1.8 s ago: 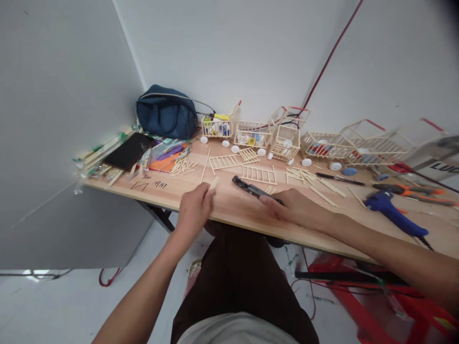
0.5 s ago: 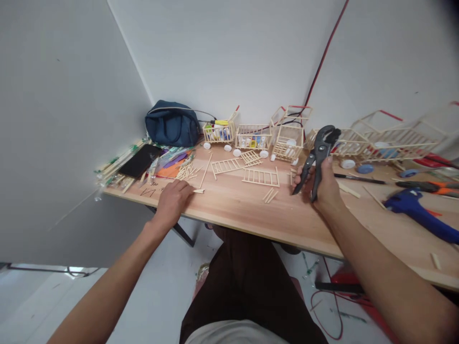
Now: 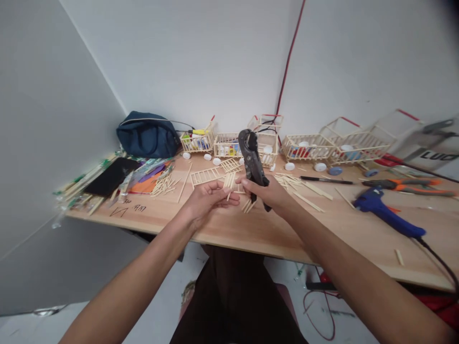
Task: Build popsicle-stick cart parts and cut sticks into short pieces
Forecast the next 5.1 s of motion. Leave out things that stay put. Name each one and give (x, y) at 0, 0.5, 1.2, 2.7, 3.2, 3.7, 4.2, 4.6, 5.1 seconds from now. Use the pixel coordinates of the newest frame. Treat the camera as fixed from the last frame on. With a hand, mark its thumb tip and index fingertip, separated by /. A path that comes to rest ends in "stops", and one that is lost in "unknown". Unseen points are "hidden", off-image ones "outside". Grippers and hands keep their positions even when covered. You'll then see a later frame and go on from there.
black hand cutter: (252, 162) (278, 153) (278, 155) (270, 155) (280, 154) stops
bunch of short wooden sticks: (229, 183) (257, 174) (248, 167) (259, 179) (265, 181) stops
left hand: (235, 190)/(230, 193) (260, 178)/(254, 184) (248, 169)/(250, 170) (269, 178)/(264, 185) (272, 190)/(271, 186) (269, 191)/(269, 194) (268, 191)/(269, 197) (274, 192)/(270, 195) (275, 192)/(271, 196)
right hand: (242, 181)/(243, 186) (262, 169)/(264, 173) (260, 169)/(262, 176) (258, 173)/(266, 178) (262, 169)/(270, 179) (265, 167)/(272, 178) (263, 170)/(271, 179) stops

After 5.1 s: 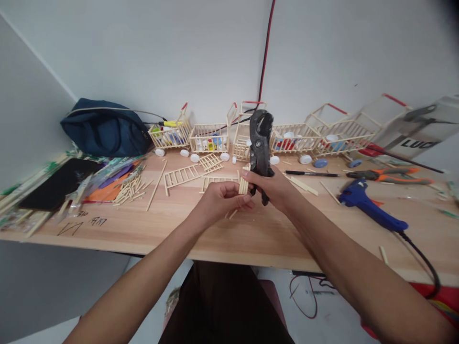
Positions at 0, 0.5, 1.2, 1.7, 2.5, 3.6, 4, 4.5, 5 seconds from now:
black hand cutter: (260, 149) (254, 152) (222, 185) (191, 200) (158, 212) (138, 208) (132, 207) (138, 203) (167, 170)
bunch of short wooden sticks: (243, 185) (237, 184) (184, 183) (166, 203) (140, 215) (115, 216) (109, 216) (115, 213) (119, 214)
left hand: (254, 196)/(251, 200) (249, 191)/(245, 200) (192, 193)/(195, 211) (165, 213)/(168, 223) (128, 236)/(138, 233) (104, 233)/(114, 229) (100, 235)/(110, 230) (109, 227)/(116, 227) (133, 222)/(138, 232)
right hand: (240, 172)/(250, 183) (236, 175)/(246, 187) (223, 192)/(238, 212) (188, 213)/(211, 228) (152, 224)/(184, 233) (125, 217)/(166, 217) (119, 218)/(162, 213) (125, 213)/(169, 207) (166, 176)/(196, 197)

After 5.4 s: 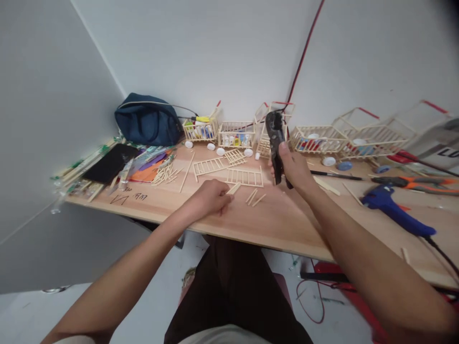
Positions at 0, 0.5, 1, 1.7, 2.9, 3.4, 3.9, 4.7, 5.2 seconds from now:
black hand cutter: (277, 141) (284, 145) (288, 143) (289, 144) (289, 144) (288, 144) (286, 140) (296, 139) (292, 140)
bunch of short wooden sticks: (233, 189) (250, 193) (247, 196) stops
long thin wooden stick: (187, 171) (187, 171) (187, 171) (187, 171) (190, 166) (180, 157) (265, 162) stops
left hand: (231, 198)/(224, 209) (249, 197)/(239, 200) (243, 193)/(237, 202) (237, 197)/(239, 200) (179, 183)/(179, 186) (171, 180)/(171, 183) (282, 172)/(266, 177) (271, 179)/(268, 180) (271, 182)/(267, 184)
right hand: (282, 143)/(268, 165) (291, 145)/(275, 167) (295, 143)/(277, 165) (295, 144)/(279, 166) (296, 143)/(280, 166) (286, 146)/(276, 164) (267, 158)/(267, 166) (273, 155)/(272, 164) (270, 158)/(272, 168)

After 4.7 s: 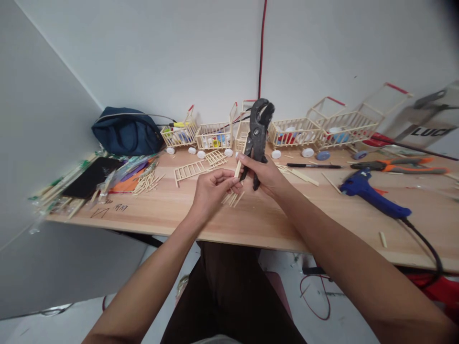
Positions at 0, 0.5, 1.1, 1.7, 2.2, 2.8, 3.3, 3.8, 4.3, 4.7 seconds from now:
black hand cutter: (257, 137) (255, 138) (251, 140) (243, 144) (229, 167) (226, 168) (223, 170) (212, 177) (186, 186) (168, 194)
long thin wooden stick: (240, 161) (239, 162) (239, 159) (227, 150) (206, 130) (228, 135) (227, 141) (216, 151) (186, 166) (167, 177)
left hand: (240, 178)/(238, 179) (240, 181)/(238, 184) (241, 185)/(239, 186) (229, 175)/(227, 185) (200, 169)/(203, 181) (204, 174)/(202, 181) (194, 180)/(198, 185) (182, 190)/(190, 193) (161, 204)/(170, 203) (146, 214)/(154, 210)
right hand: (237, 155)/(242, 163) (235, 158)/(242, 167) (234, 162)/(240, 170) (233, 161)/(241, 174) (229, 171)/(235, 189) (227, 173)/(238, 190) (224, 178)/(234, 191) (213, 190)/(233, 197) (184, 193)/(209, 205) (158, 199)/(193, 204)

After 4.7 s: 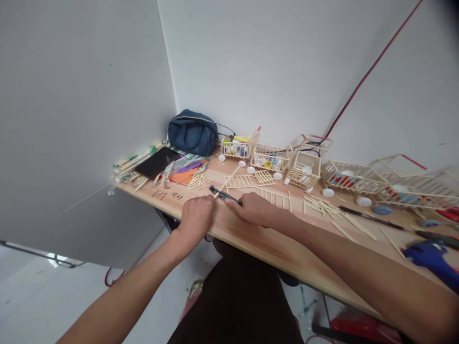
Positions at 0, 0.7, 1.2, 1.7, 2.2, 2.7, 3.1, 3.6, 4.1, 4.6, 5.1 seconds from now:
black hand cutter: (225, 196) (219, 197) (219, 203) (219, 204) (219, 203) (275, 186) (288, 177) (303, 166) (300, 169) (298, 170) (303, 170)
long thin wooden stick: (228, 181) (221, 181) (217, 188) (216, 187) (206, 183) (217, 171) (226, 162) (284, 182) (284, 181) (285, 180) (288, 183)
left hand: (203, 207)/(207, 206) (198, 208)/(202, 205) (197, 211)/(198, 211) (196, 212)/(198, 211) (190, 203)/(190, 206) unknown
right hand: (222, 199)/(241, 212) (218, 200)/(235, 214) (214, 214)/(236, 221) (213, 213)/(235, 215) (215, 208)/(239, 221) (266, 188)/(276, 208) (277, 186)/(276, 196) (284, 179)/(287, 191) (282, 183)/(284, 189) (280, 185)/(281, 190) (283, 184)/(286, 192)

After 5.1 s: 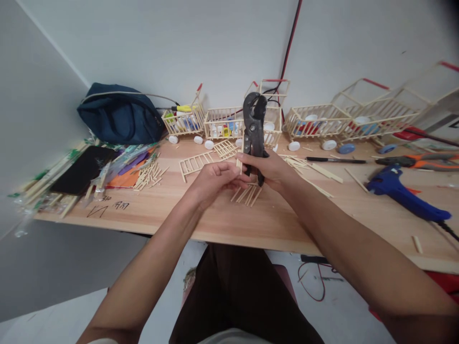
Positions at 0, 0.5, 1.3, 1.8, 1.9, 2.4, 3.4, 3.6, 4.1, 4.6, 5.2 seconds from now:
black hand cutter: (254, 132) (256, 130) (251, 132) (243, 138) (241, 136) (223, 176) (193, 192) (192, 192) (190, 193) (181, 200) (173, 205)
long thin wooden stick: (242, 153) (242, 155) (240, 154) (232, 157) (227, 156) (175, 146) (159, 175) (159, 177) (157, 182) (156, 188) (153, 203)
left hand: (245, 170)/(245, 173) (247, 173)/(243, 180) (245, 169)/(245, 180) (243, 173)/(237, 190) (237, 174)/(233, 192) (186, 190)/(187, 206) (165, 214)/(168, 227) (164, 215)/(167, 228) (166, 220)/(164, 230) (165, 225)/(160, 236) (162, 228)/(159, 238)
right hand: (234, 157)/(244, 164) (237, 154)/(245, 159) (233, 158)/(245, 169) (230, 160)/(242, 167) (229, 159)/(240, 168) (227, 181)/(243, 204) (186, 198)/(206, 212) (186, 197)/(202, 212) (186, 200)/(204, 212) (173, 208)/(205, 221) (166, 210)/(203, 221)

